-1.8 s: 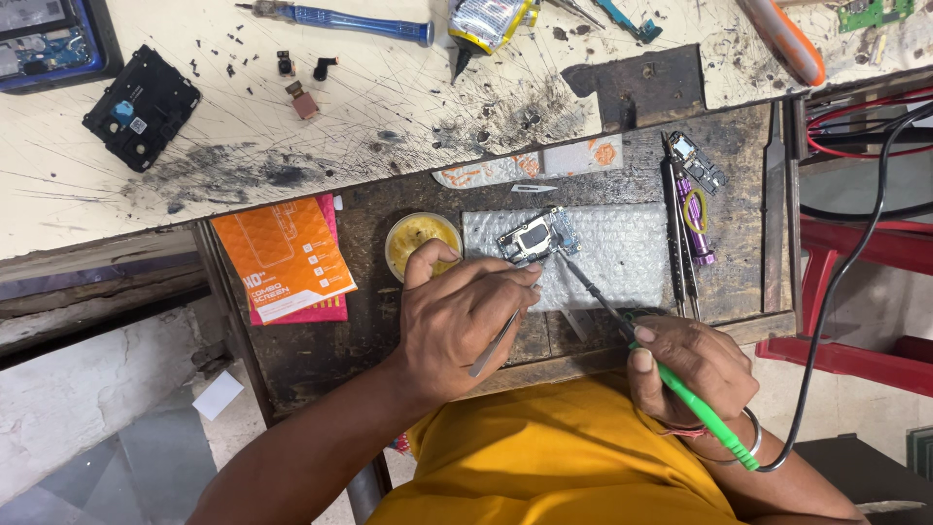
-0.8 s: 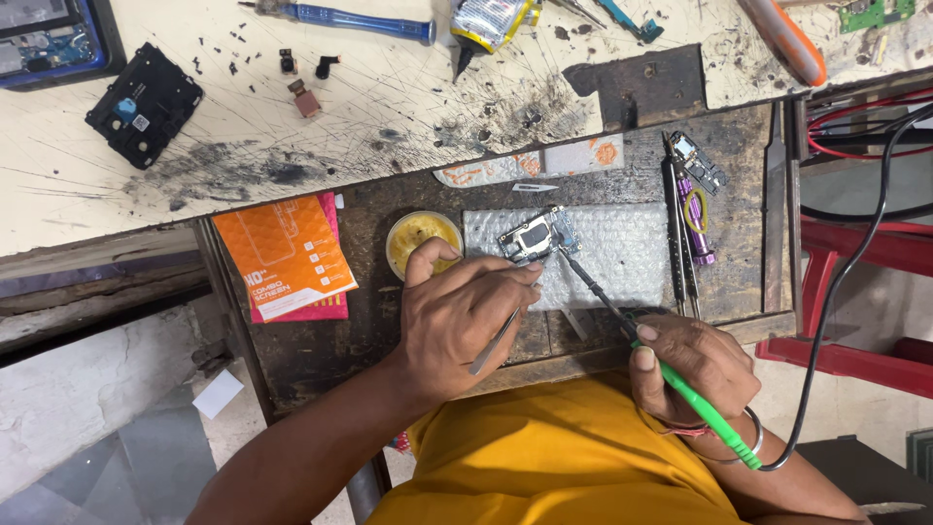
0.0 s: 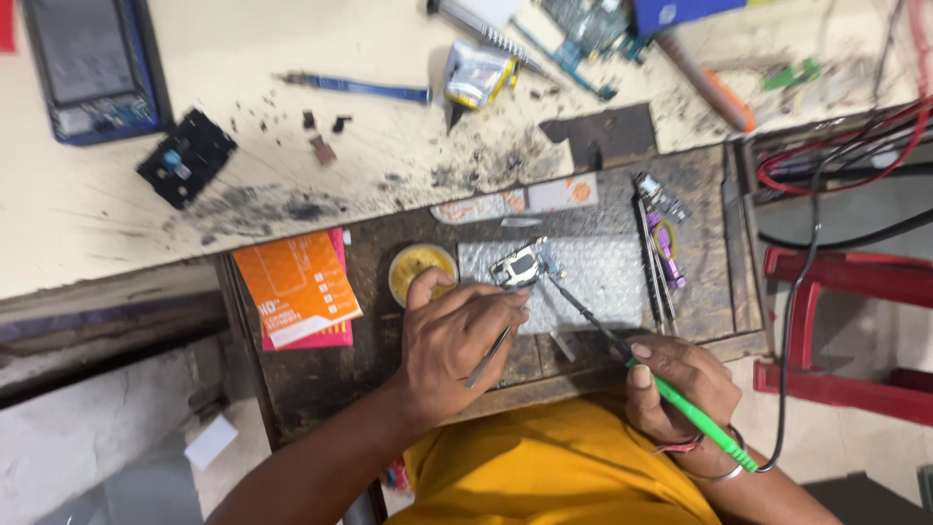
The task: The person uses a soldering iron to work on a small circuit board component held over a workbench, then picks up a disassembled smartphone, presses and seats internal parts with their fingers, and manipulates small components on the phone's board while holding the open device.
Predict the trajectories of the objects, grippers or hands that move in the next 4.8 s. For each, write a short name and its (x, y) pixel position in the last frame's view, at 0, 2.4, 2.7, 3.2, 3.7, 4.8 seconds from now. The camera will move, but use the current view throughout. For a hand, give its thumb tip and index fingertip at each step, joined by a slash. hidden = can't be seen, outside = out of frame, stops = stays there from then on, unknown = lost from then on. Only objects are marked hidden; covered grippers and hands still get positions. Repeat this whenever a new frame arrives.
green-handled soldering iron: (653, 381) outside outside outside outside hidden
silver metal tweezers: (490, 354) (472, 332) (481, 327) (475, 308) (451, 318) (600, 131)
left hand: (506, 327)/(513, 322) (493, 309)/(500, 297) (502, 305)/(511, 293) (497, 288)/(504, 286) (503, 318)/(482, 312) (432, 358)/(428, 343)
right hand: (638, 360)/(654, 358) outside outside outside (630, 318)/(641, 287) (629, 172)/(650, 167)

